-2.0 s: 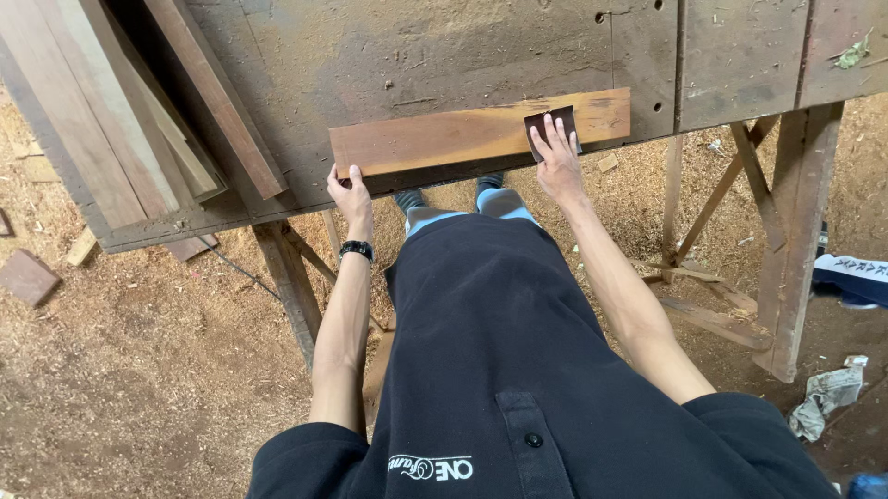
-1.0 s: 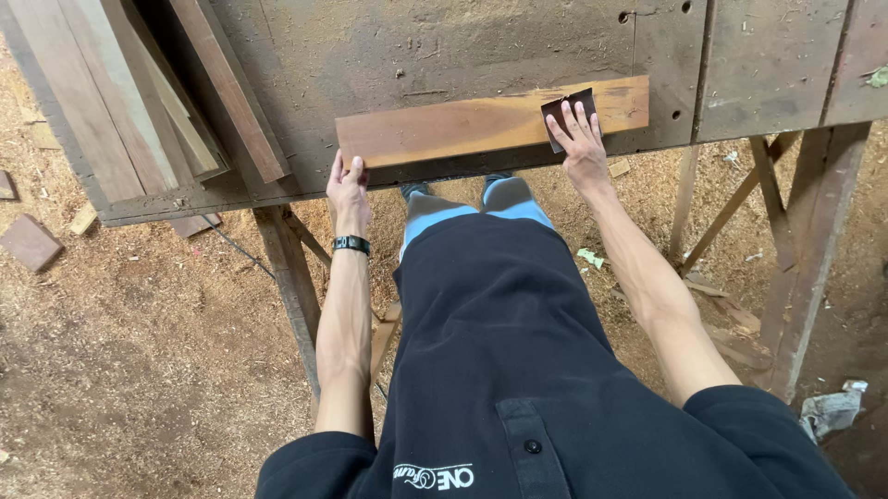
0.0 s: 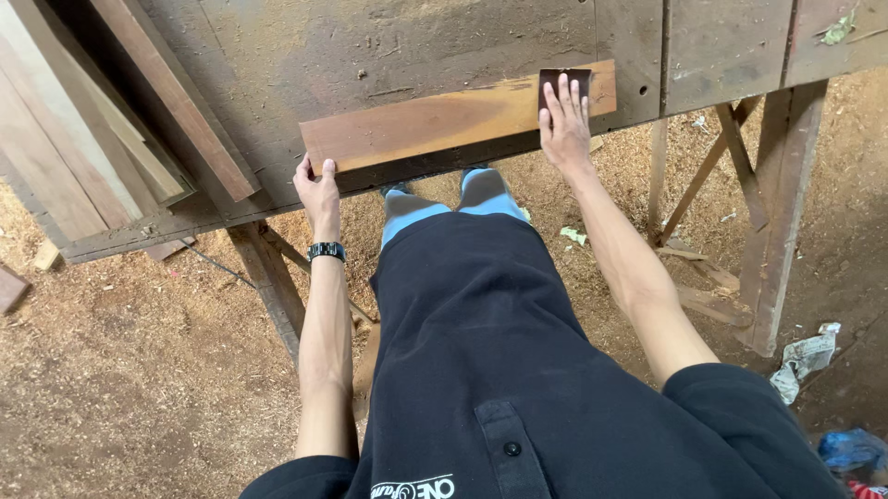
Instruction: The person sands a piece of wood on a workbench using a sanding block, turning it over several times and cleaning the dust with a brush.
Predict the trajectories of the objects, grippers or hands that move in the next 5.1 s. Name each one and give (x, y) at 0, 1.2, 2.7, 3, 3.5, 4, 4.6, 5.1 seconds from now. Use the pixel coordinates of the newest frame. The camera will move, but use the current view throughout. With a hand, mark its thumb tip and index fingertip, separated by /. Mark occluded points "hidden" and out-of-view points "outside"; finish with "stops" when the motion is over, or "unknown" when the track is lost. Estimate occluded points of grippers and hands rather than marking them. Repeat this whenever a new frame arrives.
dark brown sandpaper piece: (565, 91) (586, 91) (451, 96) (553, 74) (477, 94) (468, 97) (460, 92) (548, 67)
left hand: (328, 163)/(309, 157) (327, 167)/(307, 159) (325, 166)/(306, 155) (322, 166)/(302, 157) (362, 156)/(324, 128) stops
right hand: (541, 109)/(545, 81) (563, 111)/(564, 83) (439, 123)/(440, 112) (541, 85)/(549, 56) (466, 117)/(467, 85) (460, 119)/(460, 90) (445, 104)/(446, 75) (533, 76)/(542, 51)

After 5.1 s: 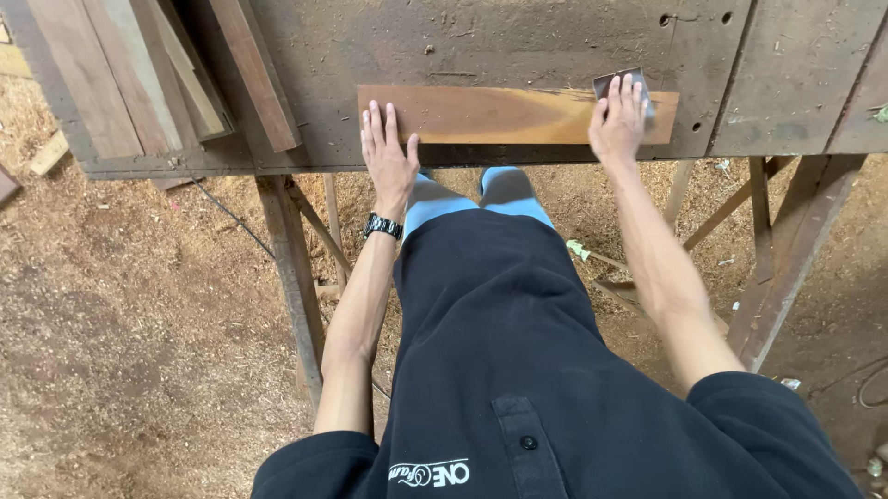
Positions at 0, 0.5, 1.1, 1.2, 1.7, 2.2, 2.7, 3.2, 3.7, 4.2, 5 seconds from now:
dark brown sandpaper piece: (622, 93) (559, 107) (577, 124) (633, 126) (590, 120) (538, 107) (582, 119) (637, 115) (592, 113) (565, 113) (604, 124)
left hand: (414, 136)/(387, 104) (457, 150)/(445, 98) (464, 149)/(451, 104) (462, 150)/(449, 105) (463, 153)/(451, 107) (465, 151)/(450, 105) (466, 150)/(456, 108) (466, 147)/(453, 106) (461, 152)/(447, 109) (464, 151)/(451, 109) (456, 150)/(441, 109)
right hand: (605, 99)/(619, 76) (543, 129)/(553, 96) (567, 143)/(571, 118) (616, 139)/(632, 115) (579, 137)/(585, 107) (527, 125)/(530, 100) (571, 115)/(567, 113) (619, 117)/(628, 104) (581, 124)/(581, 117) (544, 132)/(557, 113) (574, 138)/(587, 118)

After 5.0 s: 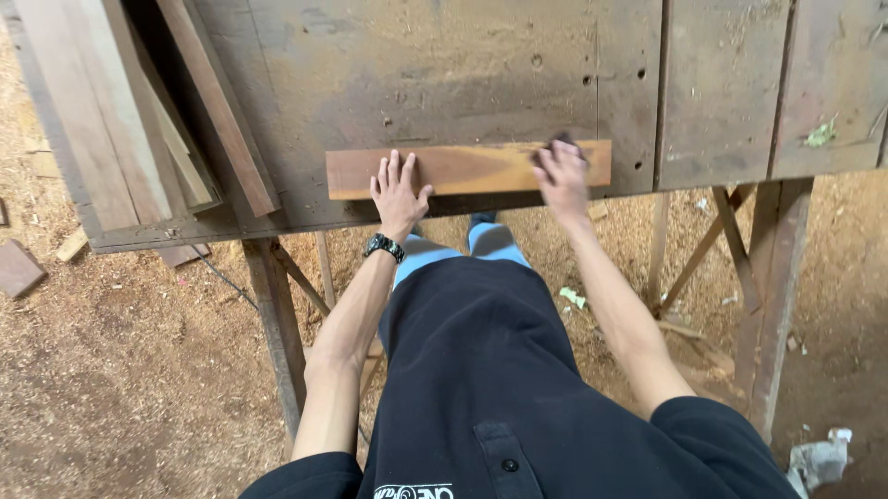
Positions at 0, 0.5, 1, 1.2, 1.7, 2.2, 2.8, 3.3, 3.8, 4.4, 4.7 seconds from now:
dark brown sandpaper piece: (559, 154) (466, 165) (557, 158) (460, 152) (580, 148) (398, 163) (469, 147) (389, 163) (420, 152) (460, 158) (524, 149)
left hand: (428, 189)/(410, 154) (416, 187)/(395, 151) (372, 200)/(310, 159) (371, 200)/(310, 160) (372, 206)/(310, 170) (372, 203)/(307, 172) (366, 202)/(309, 173) (354, 201)/(314, 172) (351, 200)/(308, 173) (347, 203)/(288, 178) (350, 204)/(292, 180)
right hand: (534, 169)/(544, 150) (450, 194)/(451, 170) (536, 167)/(542, 152) (443, 172)/(443, 149) (563, 156)/(571, 137) (389, 189)/(381, 163) (458, 171)/(458, 145) (382, 186)/(376, 162) (410, 177)/(406, 152) (451, 182)/(449, 155) (509, 163)/(513, 137)

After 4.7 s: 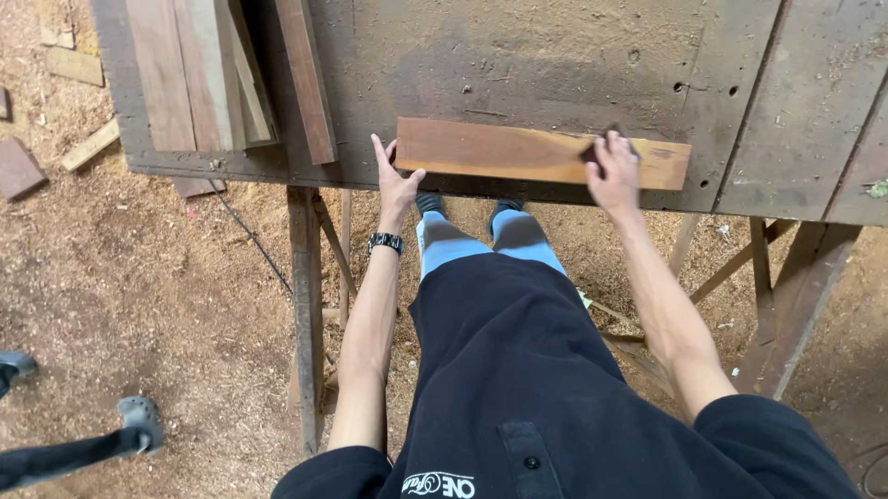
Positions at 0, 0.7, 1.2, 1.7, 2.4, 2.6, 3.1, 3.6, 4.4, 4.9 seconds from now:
dark brown sandpaper piece: (609, 150) (572, 136) (540, 147) (675, 165) (614, 153) (673, 168) (502, 139) (640, 160) (670, 167) (483, 155)
left hand: (422, 171)/(368, 134) (426, 175)/(377, 137) (427, 175)/(378, 136) (426, 176)/(381, 134) (425, 176)/(381, 133) (426, 175)/(383, 132) (425, 174)/(382, 134) (424, 173)/(382, 132) (428, 176)/(389, 136) (428, 176)/(387, 137)
right hand: (590, 162)/(600, 136) (570, 151)/(573, 134) (521, 159)/(527, 134) (656, 165)/(658, 154) (603, 150)/(598, 149) (663, 163)/(661, 162) (478, 154)/(478, 142) (605, 167)/(622, 149) (635, 176)/(638, 161) (470, 188)/(467, 168)

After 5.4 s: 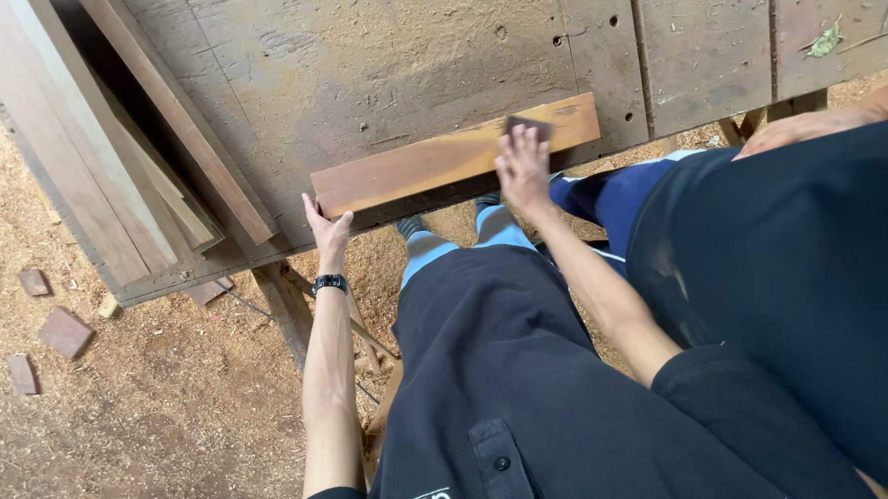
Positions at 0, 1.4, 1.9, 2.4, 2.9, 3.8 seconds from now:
dark brown sandpaper piece: (526, 136) (583, 129) (545, 139) (489, 159) (585, 126) (510, 147)
right hand: (500, 159)/(504, 135) (554, 153)/(559, 129) (525, 168)/(523, 143) (476, 187)/(473, 162) (556, 142)/(565, 119) (494, 187)/(490, 154)

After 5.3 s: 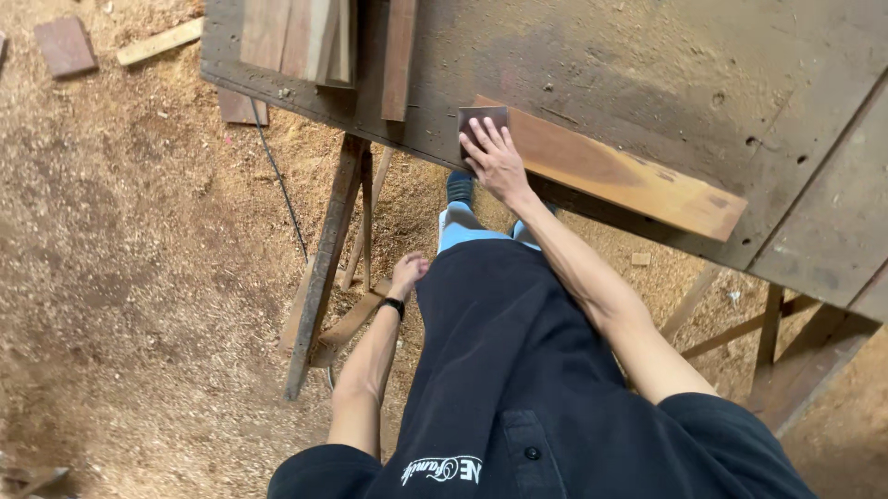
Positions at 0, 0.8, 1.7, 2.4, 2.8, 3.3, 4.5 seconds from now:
dark brown sandpaper piece: (483, 129) (507, 125) (593, 166) (681, 200) (627, 173) (610, 153) (657, 183)
left hand: (422, 253)/(424, 245) (419, 242)/(423, 231) (453, 219)/(459, 208) (444, 224)/(452, 219) (451, 220)/(459, 216) (448, 254)/(455, 251) (581, 201)/(593, 157)
right hand: (467, 161)/(461, 135) (486, 159)/(484, 133) (558, 191)/(565, 168) (642, 212)/(656, 195) (599, 191)/(601, 176) (590, 171)/(596, 146) (634, 193)/(646, 170)

